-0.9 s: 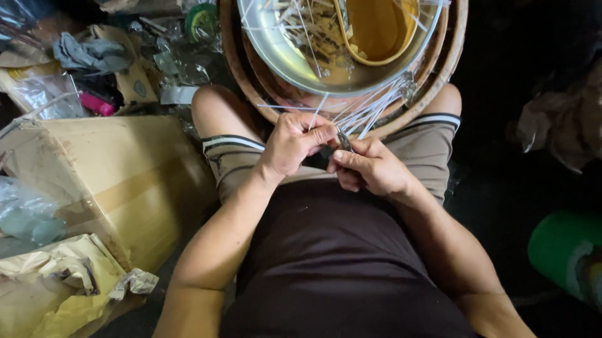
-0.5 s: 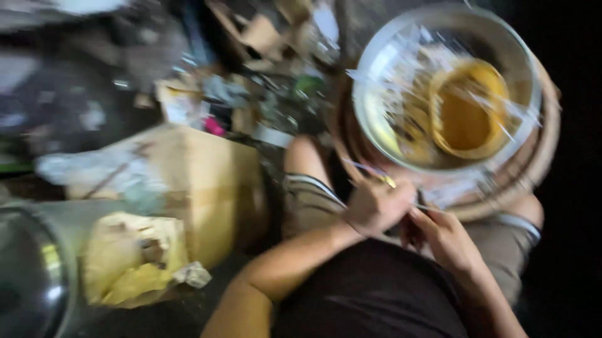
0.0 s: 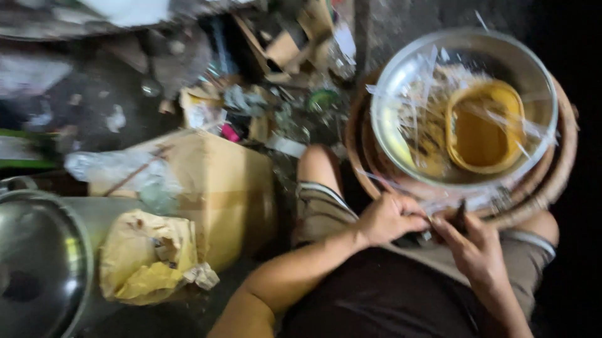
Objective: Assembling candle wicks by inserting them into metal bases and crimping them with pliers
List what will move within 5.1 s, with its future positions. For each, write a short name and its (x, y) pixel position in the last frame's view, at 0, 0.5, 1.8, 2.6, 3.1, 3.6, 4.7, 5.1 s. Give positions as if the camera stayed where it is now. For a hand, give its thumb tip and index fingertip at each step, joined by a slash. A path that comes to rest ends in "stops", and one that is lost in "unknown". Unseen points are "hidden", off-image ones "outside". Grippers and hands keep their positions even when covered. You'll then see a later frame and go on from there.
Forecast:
small dark metal pliers: (461, 214) (488, 213) (442, 232) (415, 242) (417, 237) (456, 224) (451, 123) (477, 123)
white wick with metal base: (414, 212) (409, 212) (413, 223) (408, 227) (411, 223) (427, 236) (389, 200) (383, 198)
left hand: (426, 224)/(430, 223) (415, 218)/(414, 222) (416, 233)/(407, 238) (410, 229)/(411, 235) (412, 220)/(414, 224) (420, 239)/(421, 242) (365, 202)/(369, 207) (388, 207)/(384, 203)
right hand: (436, 220)/(437, 231) (458, 215)/(456, 219) (425, 235)/(423, 241) (418, 249)/(426, 240) (420, 249)/(429, 243) (452, 227)/(462, 235) (465, 137)/(463, 134) (476, 137)/(471, 142)

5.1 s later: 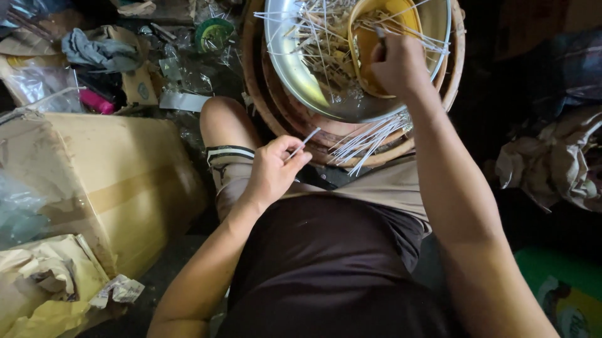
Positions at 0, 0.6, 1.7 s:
small dark metal pliers: (381, 38) (387, 114) (357, 153)
white wick with metal base: (302, 146) (343, 113) (360, 163)
left hand: (309, 155)/(305, 151) (356, 130)/(357, 138) (350, 147)/(351, 145)
right hand: (382, 55)/(378, 61) (360, 121)/(367, 133) (346, 169)/(353, 197)

